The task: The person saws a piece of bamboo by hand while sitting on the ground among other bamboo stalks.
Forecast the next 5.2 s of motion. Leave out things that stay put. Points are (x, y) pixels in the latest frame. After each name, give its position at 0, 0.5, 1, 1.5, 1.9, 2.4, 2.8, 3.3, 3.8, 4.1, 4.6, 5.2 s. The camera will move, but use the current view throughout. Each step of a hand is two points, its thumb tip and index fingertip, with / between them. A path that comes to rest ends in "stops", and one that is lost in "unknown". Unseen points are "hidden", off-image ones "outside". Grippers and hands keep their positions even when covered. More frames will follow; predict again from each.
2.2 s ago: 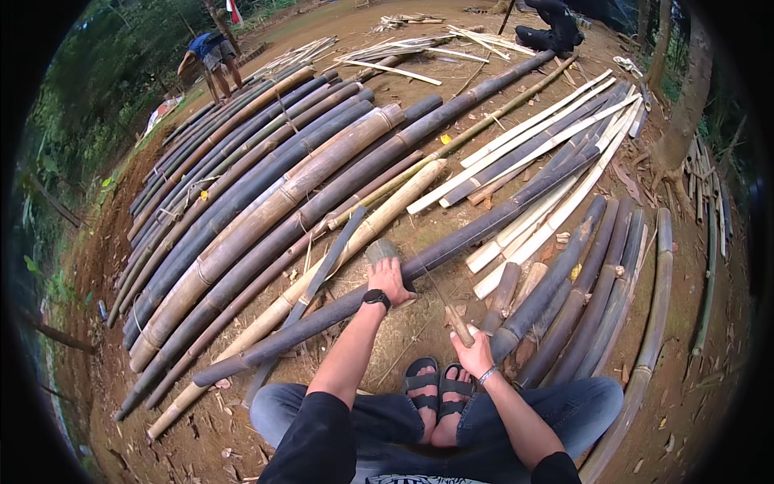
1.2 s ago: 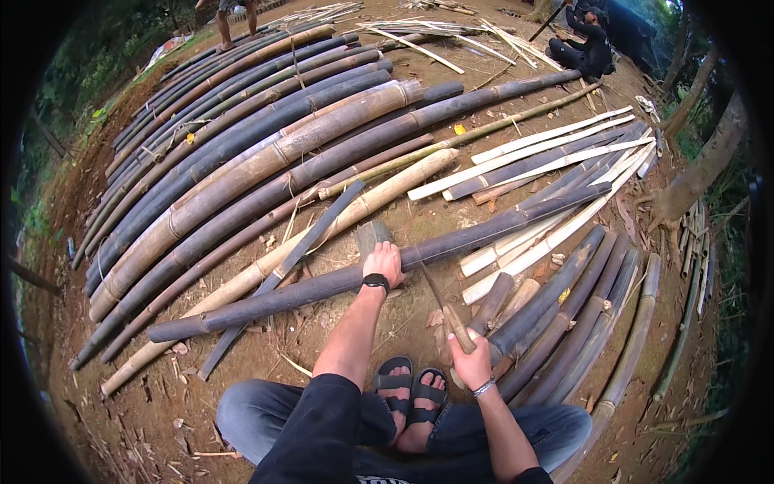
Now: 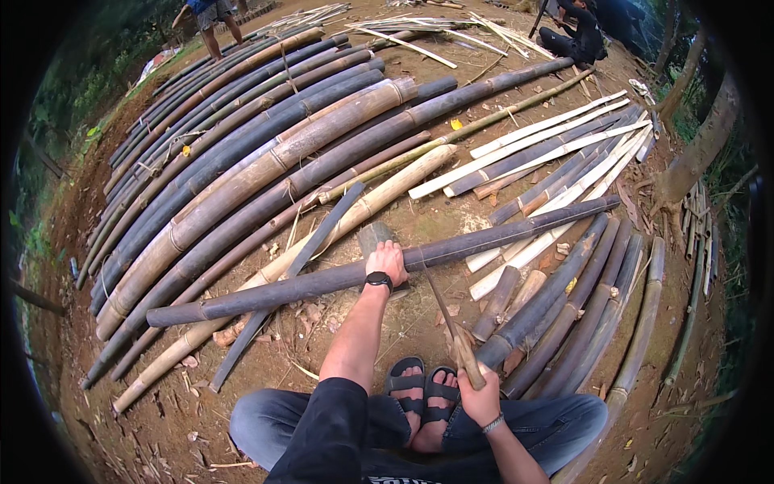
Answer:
hand saw with wooden handle: (453, 328) (433, 310) (444, 315) (434, 316) (452, 324) (434, 313) (447, 325) (433, 309) (438, 299) (438, 300) (444, 322) (449, 324)
right hand: (460, 369)/(460, 363) (435, 341)/(439, 344) (447, 348)/(450, 347) (437, 350)/(442, 351) (455, 355)/(456, 352) (438, 350)/(439, 344) (448, 357)/(450, 353) (437, 345)/(439, 347) (444, 329)/(447, 331) (441, 331)/(446, 331) (446, 356)/(448, 353) (452, 353)/(454, 352)

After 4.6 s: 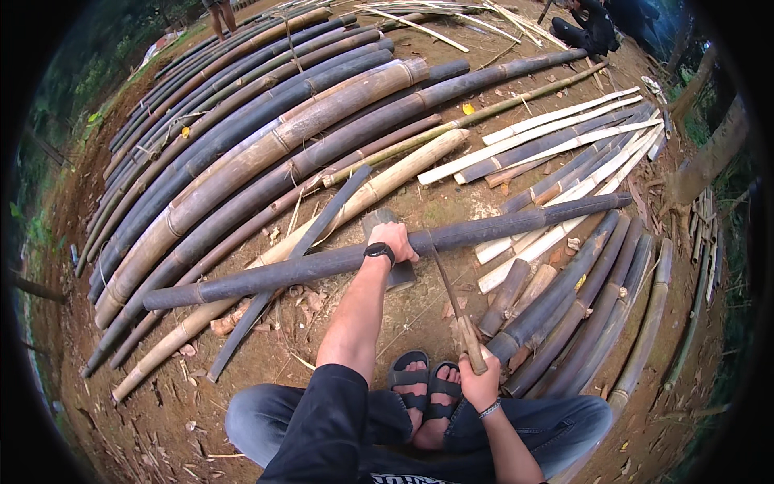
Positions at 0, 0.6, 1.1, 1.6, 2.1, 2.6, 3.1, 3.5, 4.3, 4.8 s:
long dark bamboo pole: (427, 241) (434, 239) (425, 240) (433, 235) (429, 240) (430, 245) (432, 243) (425, 242) (452, 215) (415, 237)
hand saw with wooden handle: (460, 317) (464, 320) (457, 302) (459, 302) (460, 312) (451, 291) (457, 296) (454, 318) (453, 319) (462, 312)
left hand: (414, 259)/(399, 244) (424, 254)/(407, 237) (415, 258)/(397, 242) (422, 252)/(403, 235) (418, 259)/(401, 241) (418, 263)/(406, 241) (421, 262)/(409, 240) (411, 265)/(398, 242) (406, 263)/(387, 245) (379, 280)/(348, 241)
right hand: (460, 353)/(462, 350) (466, 350)/(468, 349) (462, 336)/(464, 338) (460, 336)/(461, 335) (458, 338)/(460, 338) (455, 321)/(457, 323) (464, 337)/(465, 334) (457, 359)/(457, 359) (462, 357)/(464, 355) (472, 346)/(473, 341)

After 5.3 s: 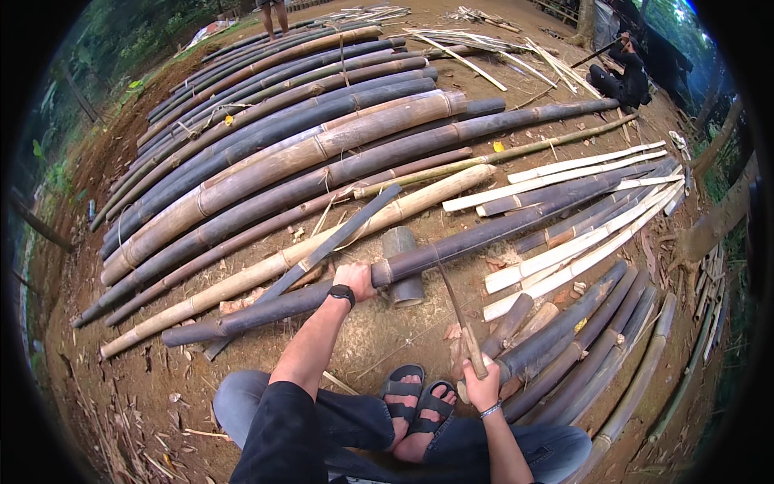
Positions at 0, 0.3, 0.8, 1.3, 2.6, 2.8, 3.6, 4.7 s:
short thick grey bamboo stub: (400, 246) (400, 246) (400, 246) (400, 246) (355, 243) (349, 245) stops
left hand: (373, 292)/(363, 273) (374, 283)/(367, 264) (381, 322)/(377, 302) (389, 255)/(373, 226) (371, 285)/(366, 265) (369, 287)/(363, 264) (373, 286)/(371, 241) (402, 269)/(399, 261)
right hand: (467, 360)/(468, 362) (457, 366)/(461, 369) (457, 361)/(460, 365) (456, 372)/(473, 362) (353, 310)/(384, 291) (352, 339)/(373, 311) (453, 370)/(466, 365) (466, 363)/(468, 367)

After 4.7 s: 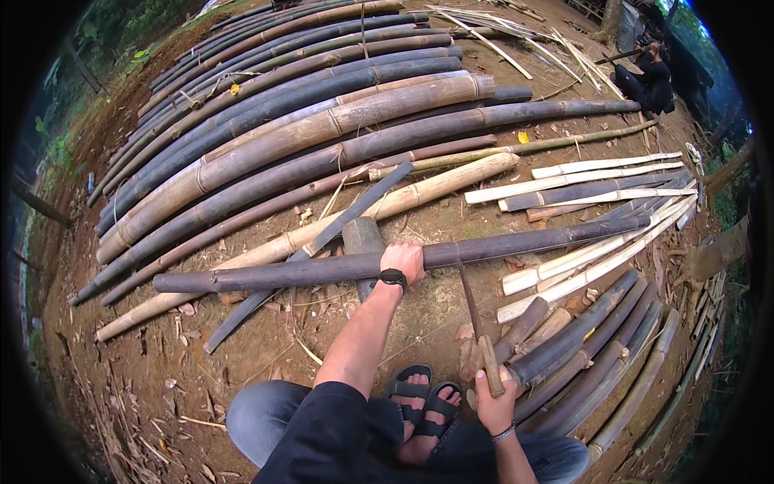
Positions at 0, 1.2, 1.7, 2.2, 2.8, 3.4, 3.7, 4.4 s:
hand saw with wooden handle: (480, 335) (468, 306) (478, 338) (459, 329) (454, 330) (466, 325) (456, 323) (456, 343)
left hand: (414, 263)/(411, 254) (415, 266)/(404, 252) (413, 263)/(409, 256) (405, 263)/(401, 254) (402, 267)/(396, 258) (410, 261)/(404, 248) (408, 276)/(398, 259) (417, 264)/(408, 246)
right hand: (479, 372)/(480, 376) (465, 337)/(468, 344) (475, 364)/(475, 361) (456, 364)/(458, 368) (447, 364)/(449, 366) (451, 363)/(454, 365) (443, 359)/(444, 360) (454, 374)/(457, 373)

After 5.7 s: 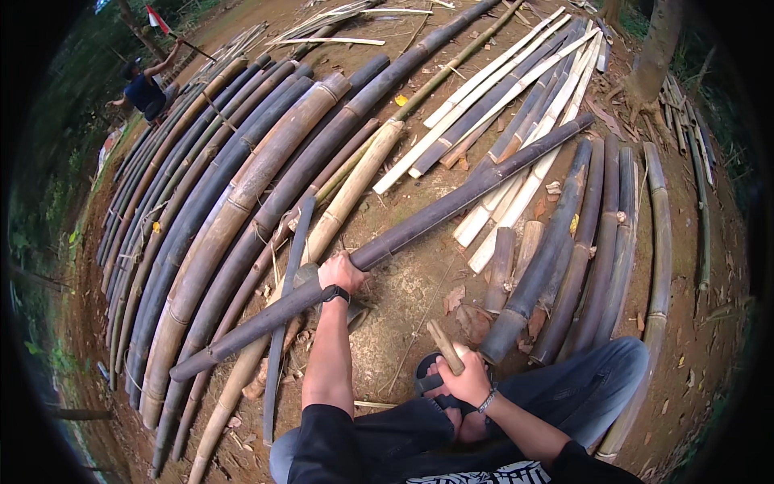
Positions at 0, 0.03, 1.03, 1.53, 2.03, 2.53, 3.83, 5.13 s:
hand saw with wooden handle: (431, 323) (434, 324) (433, 310) (425, 302) (436, 295) (443, 321) (445, 312) (453, 324)
right hand: (436, 358)/(443, 355) (433, 346)/(439, 344) (446, 341)/(456, 344) (433, 334)/(441, 340) (448, 337)/(457, 342) (447, 350)/(453, 354) (455, 347)/(462, 352) (456, 356)/(458, 357)

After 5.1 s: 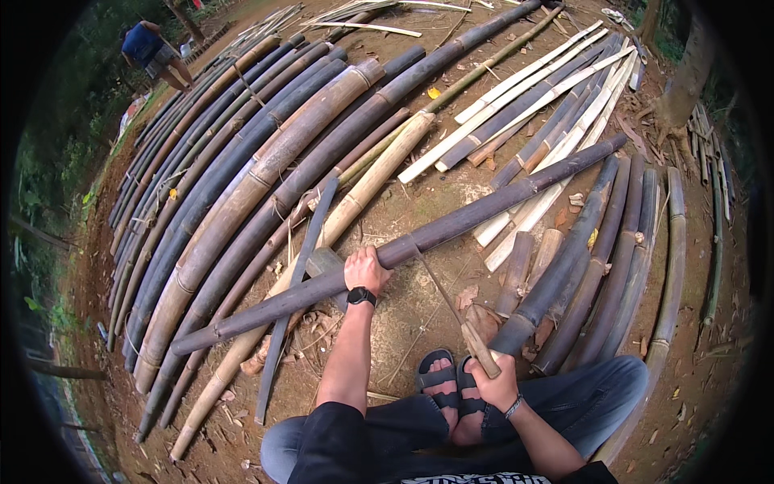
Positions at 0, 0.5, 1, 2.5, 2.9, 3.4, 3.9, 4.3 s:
hand saw with wooden handle: (463, 324) (465, 302) (467, 318) (446, 284) (438, 279) (444, 292) stops
right hand: (462, 357)/(464, 357) (471, 341)/(479, 347) (464, 353)/(470, 359) (448, 317)/(455, 321) (435, 309)/(445, 315) (447, 325)/(455, 329) stops

